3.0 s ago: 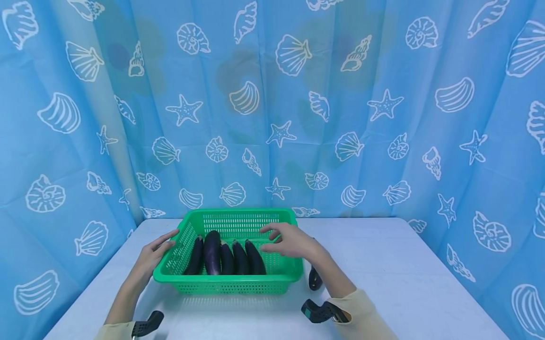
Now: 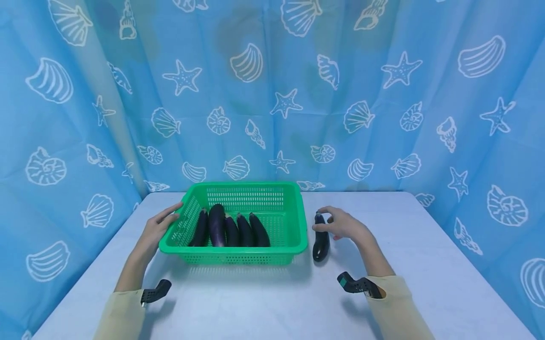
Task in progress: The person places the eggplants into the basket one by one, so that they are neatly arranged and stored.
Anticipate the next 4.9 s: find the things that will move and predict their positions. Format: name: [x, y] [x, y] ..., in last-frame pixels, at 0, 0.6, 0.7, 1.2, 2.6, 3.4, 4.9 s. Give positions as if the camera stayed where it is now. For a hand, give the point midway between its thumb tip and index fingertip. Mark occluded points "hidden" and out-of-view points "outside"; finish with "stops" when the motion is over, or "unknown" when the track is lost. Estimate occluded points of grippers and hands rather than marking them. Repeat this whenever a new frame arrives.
dark purple eggplant: [321, 239] [321, 239] [321, 239] [321, 238] [322, 237] [323, 227] [316, 212]
right hand: [318, 217] [318, 226] [318, 227] [316, 228] [317, 226] [319, 217] [312, 201]

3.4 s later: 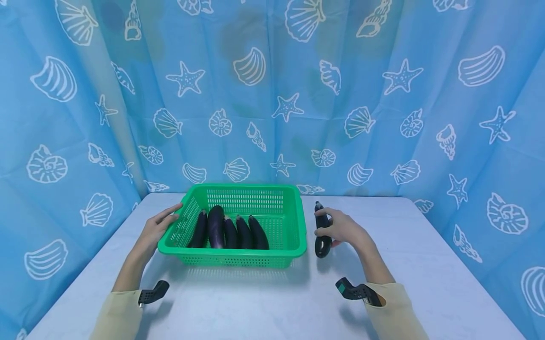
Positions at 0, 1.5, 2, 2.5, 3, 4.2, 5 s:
dark purple eggplant: [323, 231] [316, 217] [306, 213] [295, 214] [289, 216] [273, 225] [272, 231]
right hand: [318, 221] [311, 205] [302, 202] [291, 204] [284, 206] [268, 220] [268, 228]

